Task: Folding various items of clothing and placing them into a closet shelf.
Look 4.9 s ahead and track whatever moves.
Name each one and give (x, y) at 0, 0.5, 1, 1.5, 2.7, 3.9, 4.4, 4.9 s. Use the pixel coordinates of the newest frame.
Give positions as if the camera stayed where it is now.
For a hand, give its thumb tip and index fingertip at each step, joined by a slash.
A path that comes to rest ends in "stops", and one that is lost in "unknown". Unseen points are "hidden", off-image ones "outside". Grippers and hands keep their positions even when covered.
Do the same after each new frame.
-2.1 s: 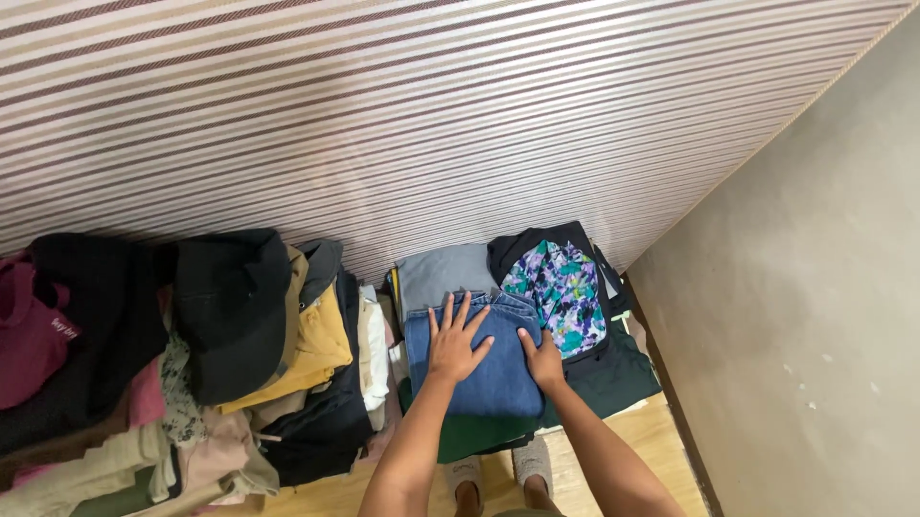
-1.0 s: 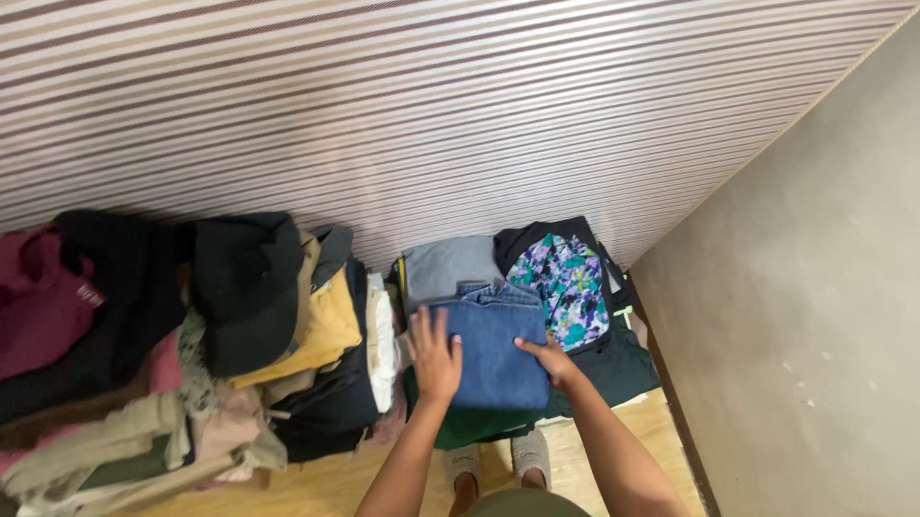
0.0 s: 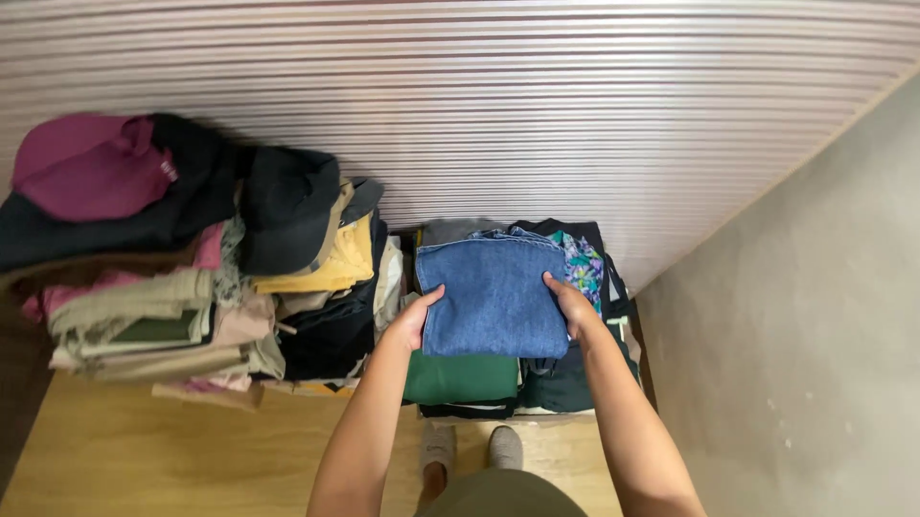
folded blue jeans: (492, 296) (410, 294) (166, 402) (64, 429) outside outside outside outside
left hand: (443, 286)/(459, 300) (358, 310)/(364, 295) (82, 440)/(102, 421) outside/(7, 466) outside outside outside outside
right hand: (543, 274)/(534, 283) (461, 240)/(451, 252) (203, 318)/(206, 314) (73, 356)/(100, 343) outside outside outside outside

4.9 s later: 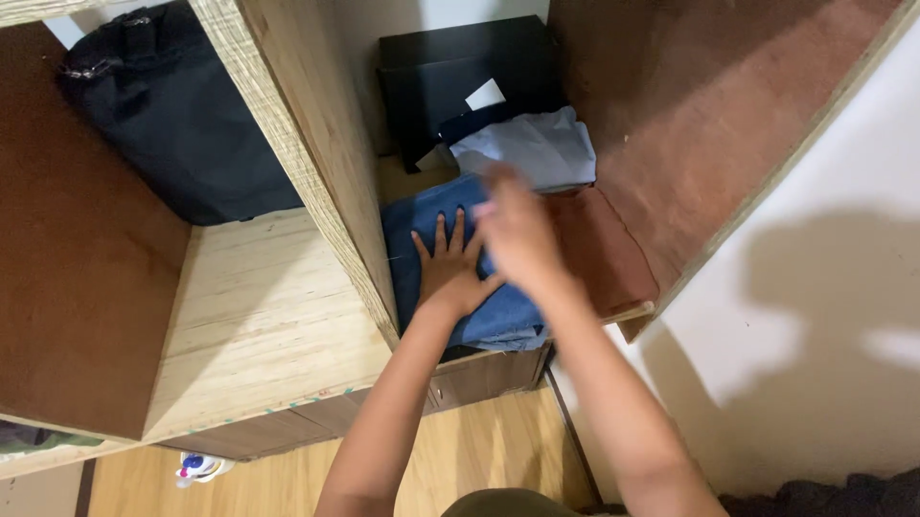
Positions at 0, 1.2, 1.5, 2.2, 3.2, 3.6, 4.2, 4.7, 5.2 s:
folded blue jeans: (460, 261) (454, 274) (465, 270) (509, 263) hidden hidden hidden hidden hidden
left hand: (508, 274)/(484, 220) (471, 268)/(462, 229) (486, 318)/(469, 282) outside/(646, 482) outside unknown
right hand: (480, 211)/(490, 195) (464, 277)/(475, 249) (488, 296)/(494, 268) outside/(660, 486) outside unknown

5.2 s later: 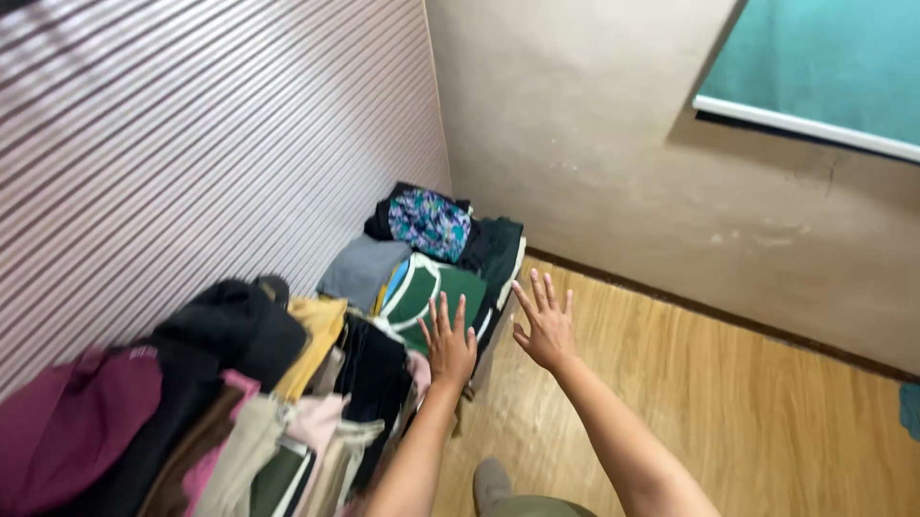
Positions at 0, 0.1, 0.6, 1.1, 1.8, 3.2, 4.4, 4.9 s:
green shirt with white trim: (436, 299) (436, 299) (436, 299) (436, 299) (448, 263) (430, 297) (442, 290) (449, 283)
left hand: (471, 330)/(461, 296) (472, 305)/(462, 271) (481, 248)/(455, 222) (466, 247)/(436, 234) (489, 270)/(474, 238) (416, 329)/(412, 344) (426, 302)/(410, 315) (444, 316)/(446, 334)
right hand: (514, 326)/(513, 280) (511, 303)/(515, 258) (514, 230)/(513, 188) (508, 209)/(492, 181) (469, 211)/(448, 187) (421, 263)/(412, 273) (440, 251)/(432, 248) (425, 232)/(408, 216)

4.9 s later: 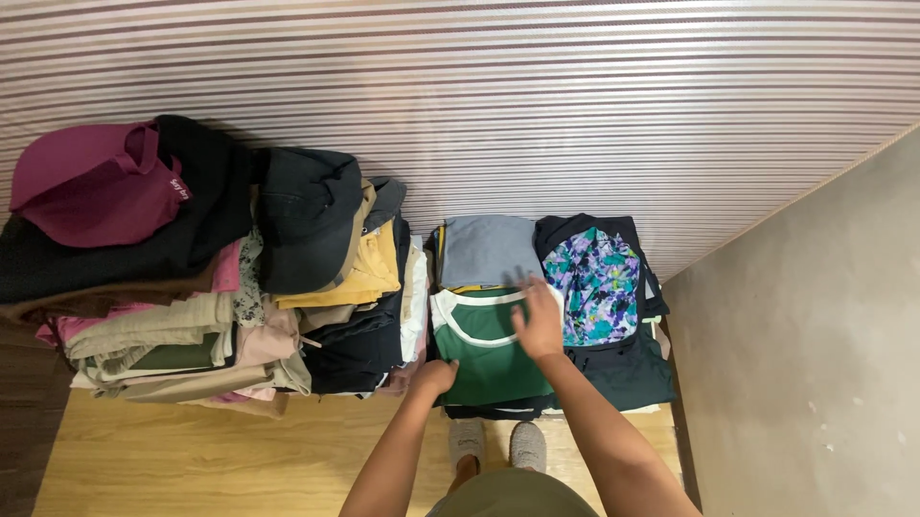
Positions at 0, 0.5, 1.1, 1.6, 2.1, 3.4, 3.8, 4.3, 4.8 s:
green shirt with white trim: (493, 350) (496, 374) (505, 376) (529, 399) stops
folded gray shirt: (489, 250) (489, 250) (495, 271) (505, 275) (505, 270) (521, 261) (576, 297) (574, 294) (540, 329)
left hand: (460, 359)/(448, 367) (467, 307)/(456, 299) (463, 280)/(455, 276) (466, 282)/(456, 276) (478, 284)/(457, 290) (513, 291)/(513, 272) (526, 347)/(552, 343) (533, 334)/(544, 349) (494, 339)/(493, 322)
right hand: (518, 308)/(524, 280) (522, 307)/(519, 294) (553, 321)/(549, 311) (554, 297)/(549, 288) (556, 300)/(550, 292) (558, 271)/(544, 270) (617, 272)/(572, 267) (602, 288)/(581, 269) (628, 295)/(578, 292)

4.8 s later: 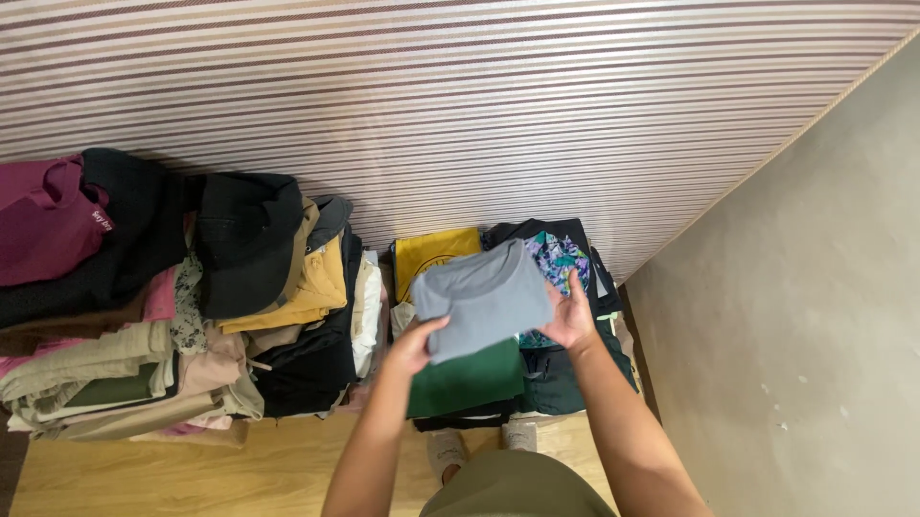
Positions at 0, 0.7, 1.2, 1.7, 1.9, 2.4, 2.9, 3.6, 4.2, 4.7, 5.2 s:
green shirt with white trim: (467, 381) (467, 381) (467, 381) (467, 381) (467, 381) (464, 392) (460, 345) (462, 392) stops
folded gray shirt: (482, 302) (452, 350) (451, 345) (456, 354) (456, 351) (457, 347) (457, 313) (457, 346) stops
yellow top with black-striped neckline: (434, 254) (434, 254) (434, 254) (434, 254) (434, 254) (434, 254) (434, 254) (434, 254) (434, 254) (439, 251) (449, 237)
left hand: (448, 320)/(450, 306) (413, 349)/(404, 342) (411, 342)/(394, 329) (430, 325)/(400, 303) (427, 329)/(382, 320) (438, 369)/(416, 364) (425, 306)/(426, 310) (429, 359)/(411, 357) (420, 358)/(412, 360) (419, 271)/(406, 265) (432, 257)/(423, 252)
right hand: (570, 269)/(526, 270) (487, 320)/(488, 308) (488, 328)/(497, 311) (493, 333)/(505, 302) (494, 333)/(511, 317) (496, 345)/(528, 341) (504, 298)/(496, 301) (500, 338)/(519, 322) (505, 338)/(509, 319) (512, 313)/(518, 301) (532, 276)/(540, 264)

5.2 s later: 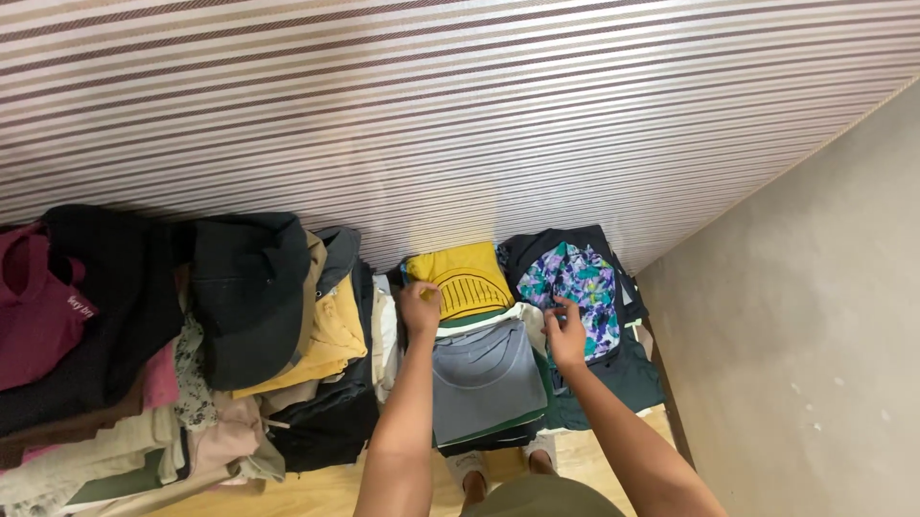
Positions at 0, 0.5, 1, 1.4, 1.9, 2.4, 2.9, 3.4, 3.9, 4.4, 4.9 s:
green shirt with white trim: (492, 431) (492, 431) (492, 431) (492, 431) (492, 431) (492, 431) (492, 431) (492, 431) (492, 431) (467, 334) (476, 433)
folded gray shirt: (486, 381) (486, 381) (486, 381) (486, 381) (486, 381) (486, 381) (486, 381) (486, 381) (486, 381) (481, 449) (480, 431)
yellow top with black-striped neckline: (460, 280) (464, 282) (504, 330) (495, 332) (470, 378) (466, 380) (465, 394) (464, 392) (473, 405) (473, 396) (471, 384)
left hand: (437, 289)/(427, 284) (449, 278)/(427, 270) (517, 364)/(519, 360) (437, 319)/(457, 309) (448, 372)/(424, 362) (428, 368)/(422, 356) (421, 392)/(410, 383) (426, 393)/(401, 392) (436, 398)/(416, 395) (442, 394)/(401, 393) (441, 389)/(443, 390)
right hand: (548, 311)/(555, 298) (527, 311)/(532, 298) (530, 294)/(506, 299) (501, 328)/(490, 301) (473, 388)/(466, 370) (506, 351)/(504, 349) (502, 368)/(503, 365) (499, 371)/(514, 358) (509, 393)/(514, 373) (514, 381)/(552, 374) (514, 368)/(516, 376)

